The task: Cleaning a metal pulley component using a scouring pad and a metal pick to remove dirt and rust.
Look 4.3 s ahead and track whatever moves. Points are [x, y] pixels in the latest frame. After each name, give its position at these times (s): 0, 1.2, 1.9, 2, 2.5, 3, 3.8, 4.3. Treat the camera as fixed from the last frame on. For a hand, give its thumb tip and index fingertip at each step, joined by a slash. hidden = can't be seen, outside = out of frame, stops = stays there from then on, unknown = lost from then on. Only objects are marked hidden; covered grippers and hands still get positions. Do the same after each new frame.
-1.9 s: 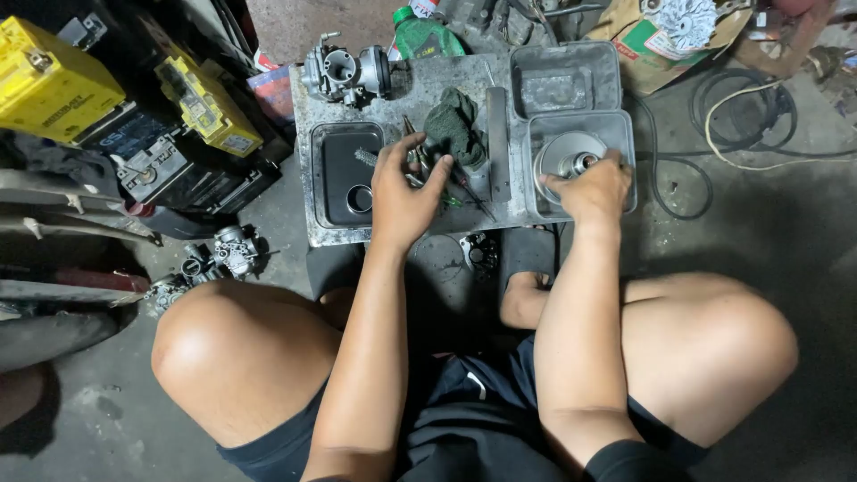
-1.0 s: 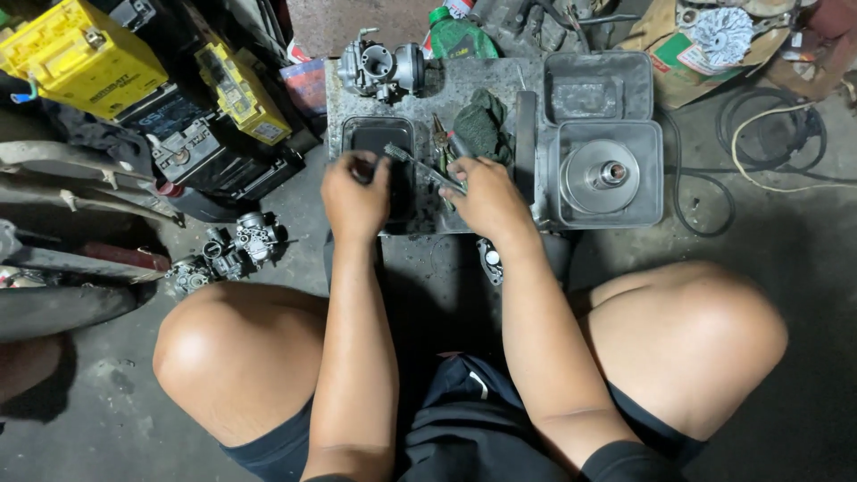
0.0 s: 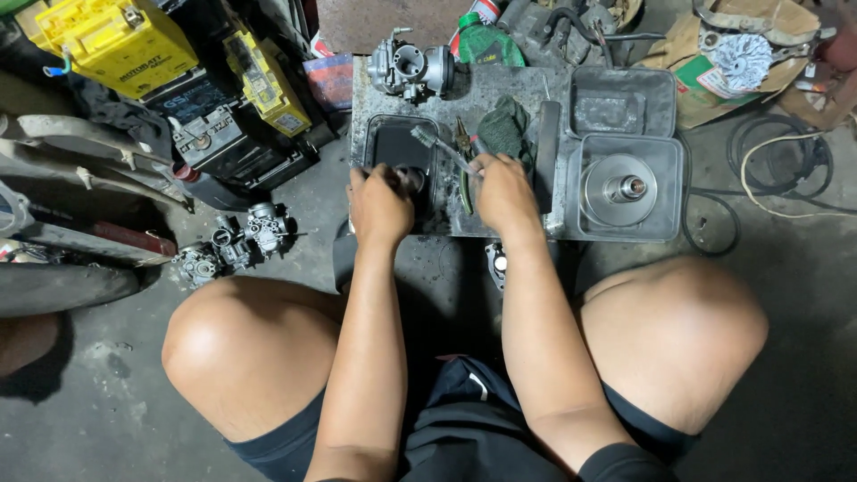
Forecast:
cylindrical metal sleeve: [410, 179] [432, 160] [421, 151] [416, 148] [395, 164] [399, 171] [402, 165] [412, 168]
dirty gray toothbrush: [449, 151] [465, 140] [456, 129] [456, 126] [444, 151] [441, 157] [442, 157] [435, 164]
left hand: [401, 180]/[396, 185] [436, 162]/[408, 139] [437, 164]/[403, 129] [416, 158]/[391, 129] [362, 153]/[390, 136] [356, 154]/[398, 129] [378, 166]/[400, 128] [393, 153]/[406, 133]
right hand: [478, 183]/[473, 175] [457, 162]/[452, 150] [446, 163]/[442, 158] [449, 156]/[443, 151] [471, 161]/[468, 160] [468, 171]/[461, 165] [468, 175]/[463, 166] [462, 182]/[457, 171]

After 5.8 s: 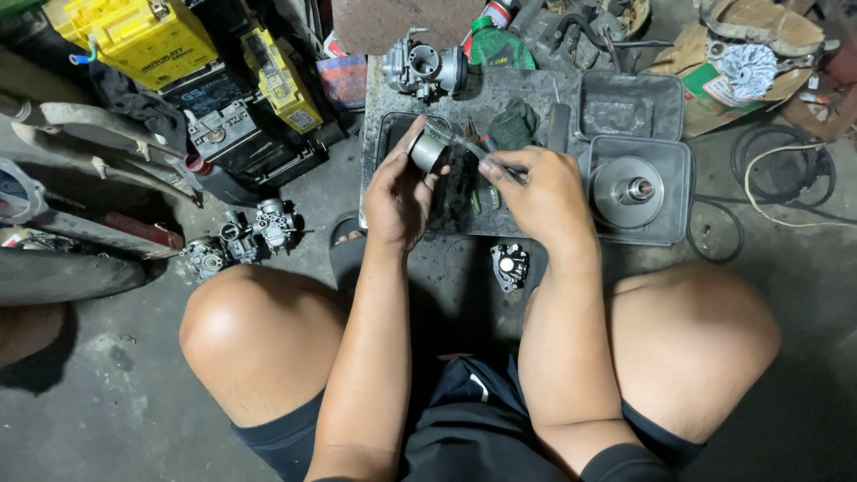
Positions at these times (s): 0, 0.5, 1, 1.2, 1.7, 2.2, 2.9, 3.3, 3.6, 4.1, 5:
cylindrical metal sleeve: [428, 151] [432, 151] [426, 153] [424, 156] [420, 157] [420, 158] [407, 148] [413, 149] stops
dirty gray toothbrush: [474, 150] [467, 154] [471, 151] [467, 152] [458, 156] [453, 156] [460, 153] stops
left hand: [406, 152]/[422, 125] [417, 146]/[425, 126] [406, 150]/[419, 126] [406, 148]/[420, 129] [399, 148]/[415, 131] [398, 146]/[414, 129] [379, 144]/[391, 119] [387, 145]/[402, 121] [390, 147]/[404, 125] [395, 147]/[411, 121] [400, 151]/[408, 119]
right hand: [494, 170]/[488, 157] [488, 175]/[484, 163] [490, 171]/[487, 159] [489, 174]/[483, 161] [481, 176]/[474, 164] [476, 177]/[470, 167] [481, 173]/[477, 161] stops

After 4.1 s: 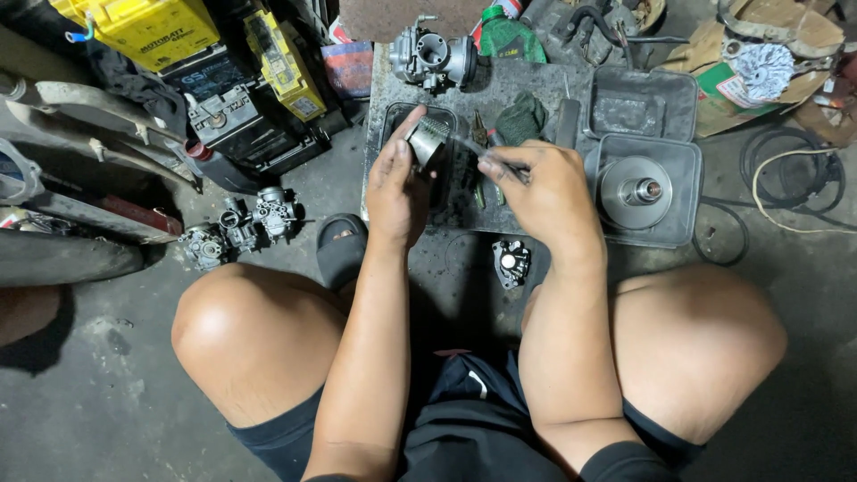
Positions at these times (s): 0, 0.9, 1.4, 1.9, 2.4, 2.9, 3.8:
left hand: [405, 138]/[422, 111] [410, 142]/[419, 109] stops

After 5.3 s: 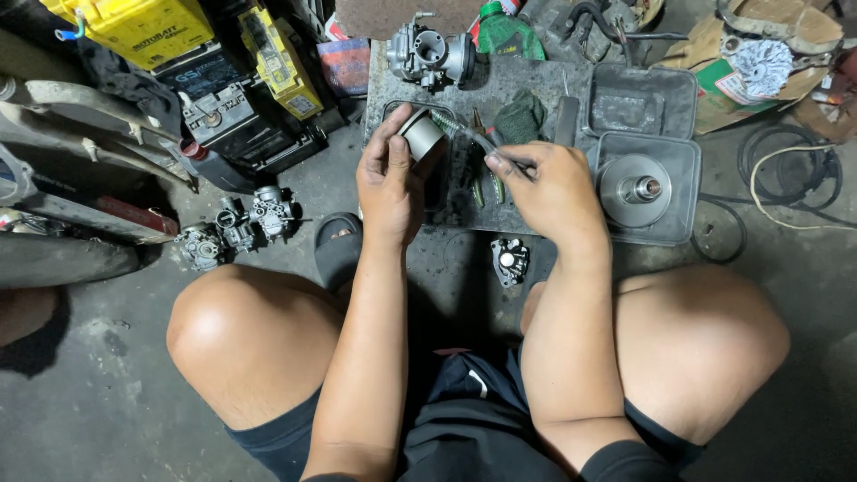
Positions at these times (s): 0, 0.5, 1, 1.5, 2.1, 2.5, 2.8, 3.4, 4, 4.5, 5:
dirty gray toothbrush: [479, 139] [475, 138] [474, 137] [472, 135] [473, 136] [472, 136] [466, 141] [467, 140] [460, 144] [464, 141] [468, 139]
left hand: [396, 135]/[401, 109] [396, 133]/[400, 108] [400, 132]/[408, 113] [403, 130]/[409, 114] [407, 128]/[411, 115] [410, 129]/[411, 118] [409, 133]/[408, 122] [402, 133]/[408, 125] [407, 135]/[409, 125] [399, 140]/[406, 124] [403, 135]/[414, 126]

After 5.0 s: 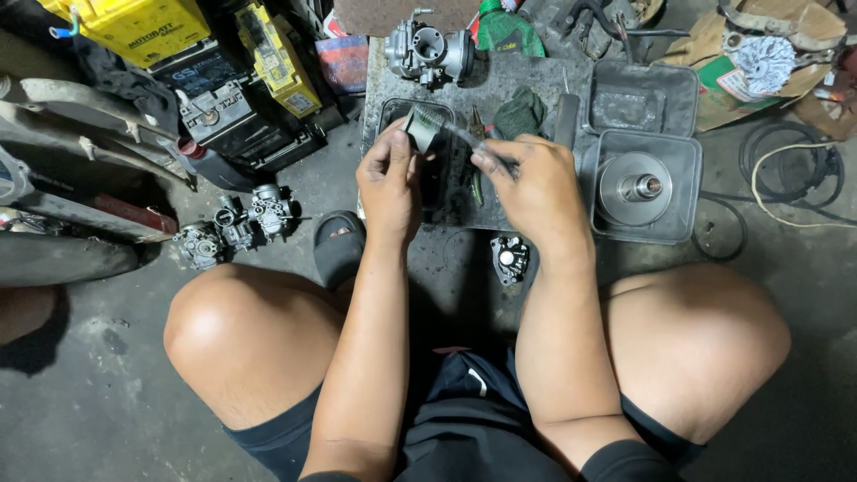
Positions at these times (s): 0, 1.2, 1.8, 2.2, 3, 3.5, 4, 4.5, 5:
cylindrical metal sleeve: [423, 131] [416, 133] [416, 134] [426, 136] [442, 142] [411, 130] stops
dirty gray toothbrush: [466, 137] [462, 135] [452, 141] [467, 124] [463, 119] [453, 142] [458, 131] [453, 144] [455, 139]
left hand: [400, 133]/[411, 124] [388, 139]/[395, 119] [399, 131]/[396, 113] [402, 128]/[399, 108] [420, 143]/[431, 121] [401, 131]/[386, 109] [409, 129]/[385, 108] [405, 129]/[388, 111] [404, 128]/[394, 111]
right hand: [483, 159]/[478, 148] [482, 160]/[478, 148] [476, 164]/[471, 154] [467, 154]/[475, 139] [456, 154]/[462, 137] [477, 157]/[467, 150] [480, 144]/[472, 138] [477, 161]/[468, 154] [477, 157]/[471, 150]

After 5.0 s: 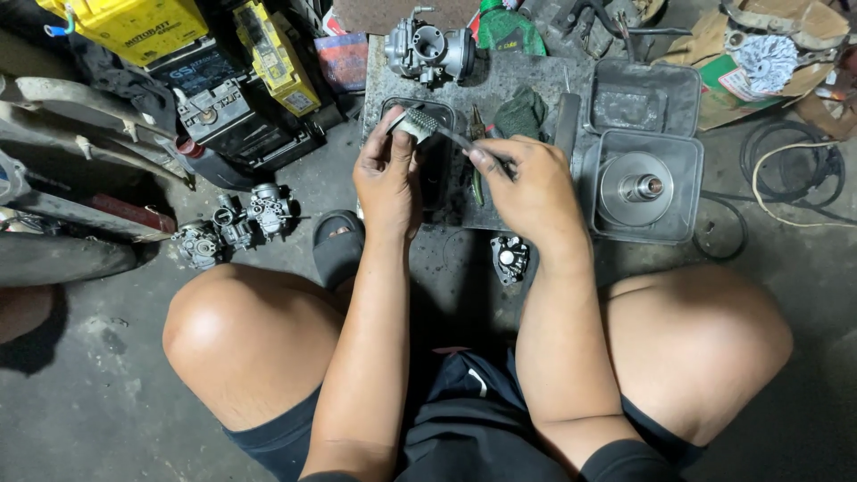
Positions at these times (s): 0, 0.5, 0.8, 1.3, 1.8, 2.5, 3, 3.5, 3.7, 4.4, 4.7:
cylindrical metal sleeve: [414, 129] [408, 125] [410, 125] [409, 125] [394, 126] [397, 126] [402, 134] [406, 131] [397, 127] [405, 126] [405, 128]
dirty gray toothbrush: [457, 138] [446, 149] [457, 135] [451, 138] [461, 145] [443, 147] [441, 173] [452, 162] [442, 151] [447, 158] [453, 155]
left hand: [406, 127]/[395, 110] [392, 136]/[390, 118] [390, 132]/[389, 116] [398, 128]/[358, 107] [369, 126]/[364, 112] [372, 132]/[368, 106] [375, 138]/[367, 119] [382, 135]/[370, 118] [370, 133]/[363, 118] [381, 129]/[366, 113] [382, 130]/[368, 118]
right hand: [479, 156]/[473, 149] [474, 160]/[462, 152] [481, 152]/[472, 149] [476, 155]/[466, 149] [488, 163]/[481, 157] [472, 157]/[456, 143] [460, 184]/[449, 186] [465, 173]/[460, 172] [467, 168]/[450, 161] [468, 171]/[462, 164] [477, 169]/[470, 161]

